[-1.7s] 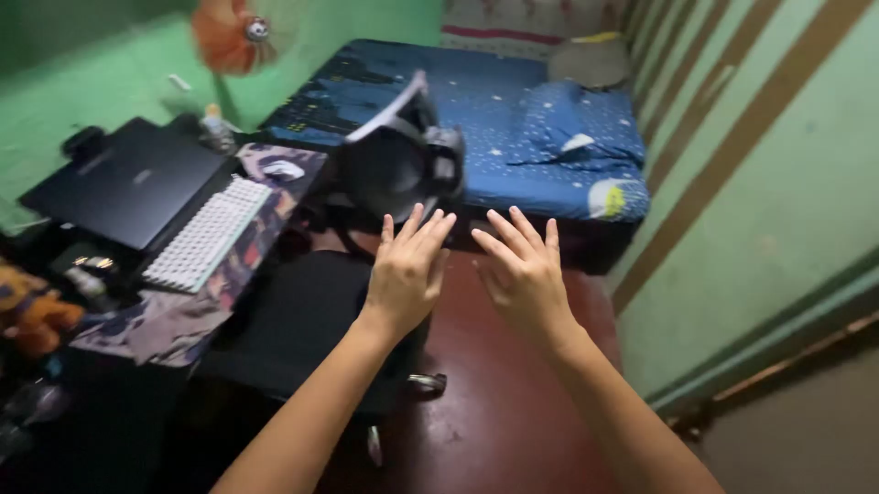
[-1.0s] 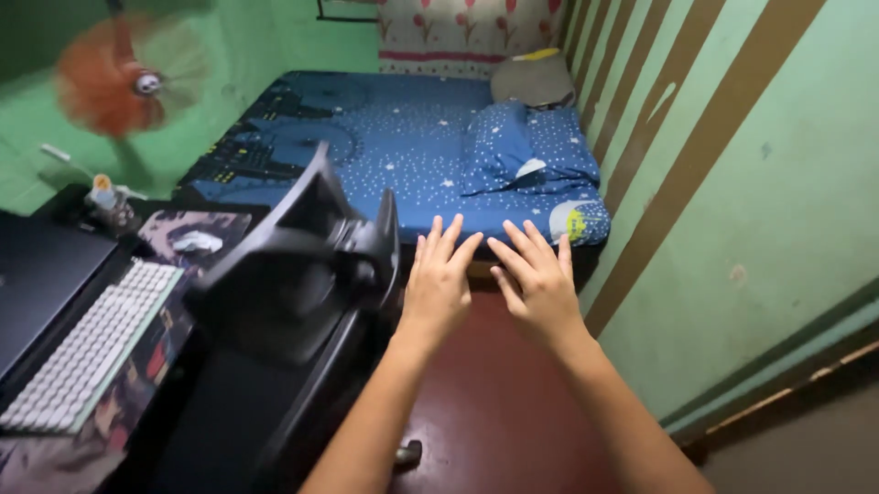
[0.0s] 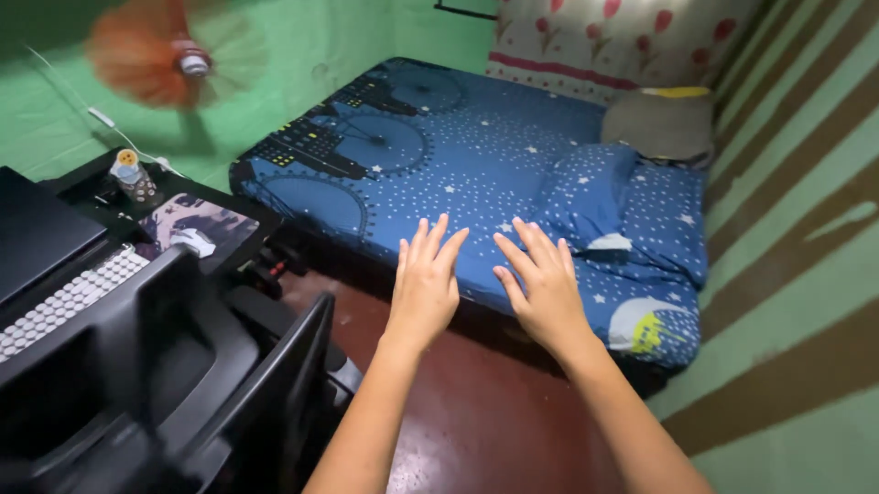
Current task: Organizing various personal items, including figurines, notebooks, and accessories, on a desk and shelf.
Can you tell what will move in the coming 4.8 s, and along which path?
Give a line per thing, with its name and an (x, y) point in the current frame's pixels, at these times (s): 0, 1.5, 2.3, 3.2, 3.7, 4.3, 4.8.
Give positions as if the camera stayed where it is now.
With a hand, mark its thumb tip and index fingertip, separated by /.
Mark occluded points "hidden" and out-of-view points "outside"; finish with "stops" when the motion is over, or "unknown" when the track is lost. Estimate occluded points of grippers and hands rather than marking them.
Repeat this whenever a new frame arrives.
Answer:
left hand: (449, 267)/(463, 230) (327, 110)/(320, 84) (203, 104)/(187, 81) (140, 54)/(126, 34) (116, 32)/(104, 12) (59, 45)/(44, 25) (37, 43)/(21, 19)
right hand: (498, 272)/(497, 238) (341, 93)/(324, 75) (219, 84)/(196, 65) (159, 45)/(136, 27) (137, 23)/(116, 4) (83, 37)/(55, 16) (56, 35)/(27, 15)

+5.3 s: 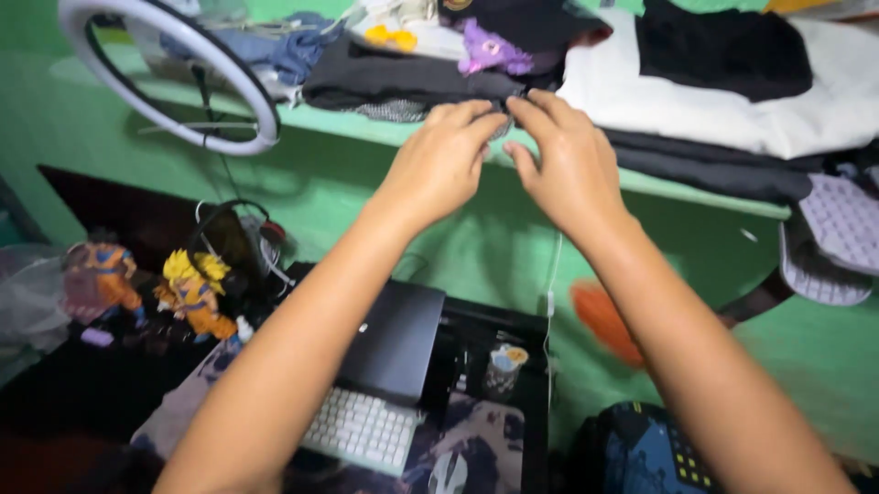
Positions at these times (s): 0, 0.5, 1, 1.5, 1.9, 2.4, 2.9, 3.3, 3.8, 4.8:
black baseball cap with red bull logo: (525, 21) (525, 21) (466, 36) (455, 38) (474, 14) (579, 11) (645, 46) (654, 53) (666, 43) (666, 43)
clear tray of bows and hair accessories: (429, 33) (429, 33) (429, 33) (429, 33) (429, 33) (429, 33) (429, 33) (429, 33) (429, 33) (392, 47)
left hand: (482, 151)/(501, 118) (464, 106)/(478, 75) (461, 114)/(468, 85) (461, 107)/(454, 70) (481, 104)/(480, 51) (549, 101)/(563, 47) (592, 126)/(609, 82) (603, 129)/(615, 89) (512, 79)/(520, 48) (330, 65)/(324, 69)
right hand: (509, 148)/(513, 102) (525, 122)/(522, 61) (528, 122)/(511, 73) (528, 105)/(498, 61) (535, 90)/(517, 40) (620, 81)/(607, 40) (656, 121)/(652, 80) (653, 147)/(657, 89) (532, 132)/(542, 63) (485, 103)/(464, 63)

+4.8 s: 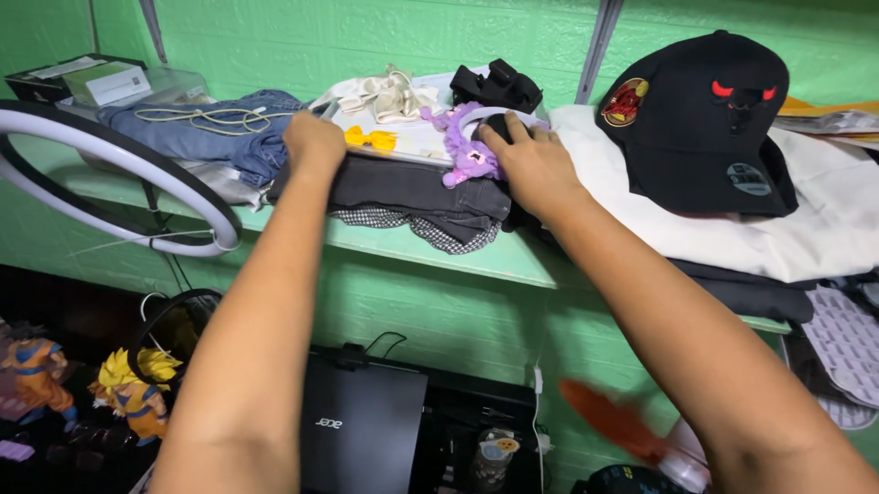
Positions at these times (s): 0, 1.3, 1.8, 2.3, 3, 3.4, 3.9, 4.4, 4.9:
clear tray of bows and hair accessories: (419, 123) (373, 80) (395, 88) (386, 169) (265, 170) (71, 182) outside outside outside
left hand: (324, 120)/(316, 123) (267, 75)/(297, 70) (215, 36)/(266, 52) (186, 114)/(230, 121) (4, 157)/(114, 142) outside outside outside outside
right hand: (505, 168)/(483, 127) (508, 121)/(474, 79) (547, 132)/(510, 81) (536, 179)/(527, 133) (455, 169)/(425, 115) (334, 173)/(301, 108) (147, 275)/(4, 177) (121, 447)/outside outside/(98, 444)

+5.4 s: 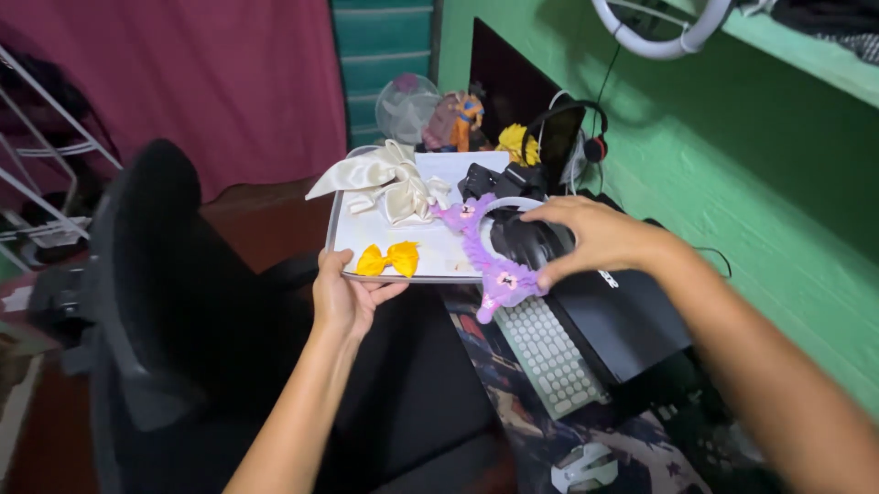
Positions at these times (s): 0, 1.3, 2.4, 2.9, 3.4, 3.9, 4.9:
clear tray of bows and hair accessories: (437, 222) (436, 312) (419, 343) (423, 338) (464, 341) (587, 417) outside
left hand: (347, 250)/(357, 236) (347, 328)/(352, 305) (333, 355)/(342, 334) (329, 356)/(337, 335) (380, 347)/(395, 329) (477, 376)/(494, 355) outside
right hand: (545, 285)/(524, 216) (525, 337)/(514, 317) (504, 375)/(501, 356) (514, 371)/(507, 353) (575, 401)/(575, 371) outside outside

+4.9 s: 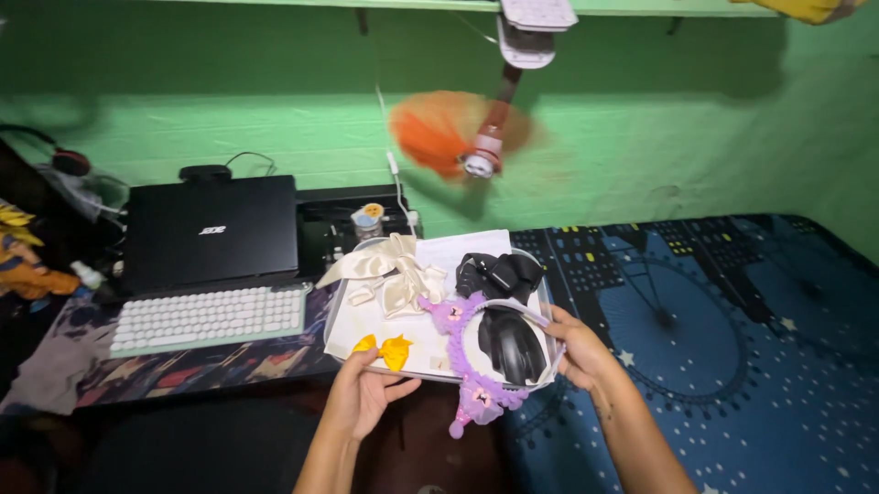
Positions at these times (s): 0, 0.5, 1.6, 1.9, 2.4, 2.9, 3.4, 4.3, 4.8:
clear tray of bows and hair accessories: (439, 310) (480, 270) (553, 81) (550, 30) (506, 9) (489, 12) (491, 13) (489, 17) (500, 17)
left hand: (371, 349)/(393, 337) (404, 308)/(428, 289) (475, 101)/(490, 91) (473, 42)/(489, 37) (434, 16)/(452, 15) (417, 20)/(436, 21) (418, 21)/(437, 24) (418, 27)/(435, 29) (426, 25)/(442, 26)
right hand: (542, 325)/(528, 307) (611, 280)/(585, 272) outside outside outside outside outside outside outside

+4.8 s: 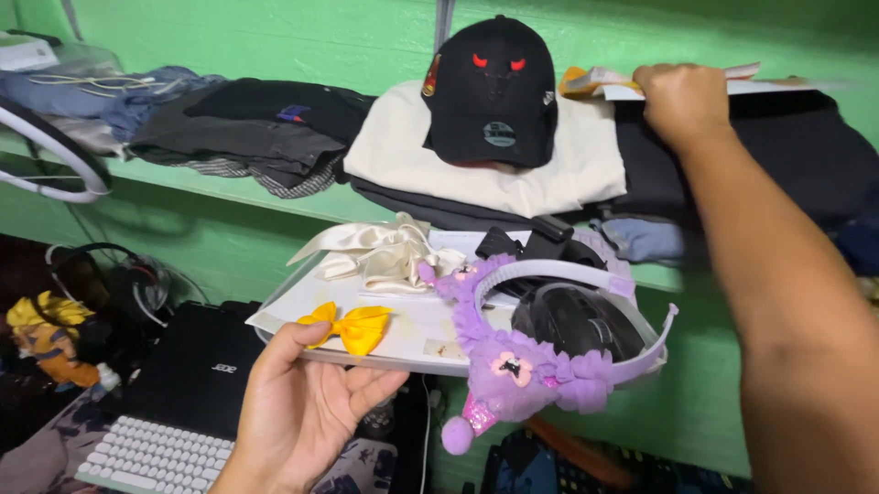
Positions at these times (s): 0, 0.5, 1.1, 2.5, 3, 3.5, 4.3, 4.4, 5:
clear tray of bows and hair accessories: (460, 302) (515, 345) (475, 411) hidden hidden hidden hidden hidden hidden
orange notebook with monkey picture sheet: (680, 82) (770, 83) (764, 268) hidden hidden hidden hidden hidden hidden
left hand: (320, 321)/(373, 300) (350, 359)/(411, 327) (309, 432)/(385, 382) unknown
right hand: (654, 88)/(648, 89) (764, 92)/(744, 92) (781, 204)/(750, 192) unknown

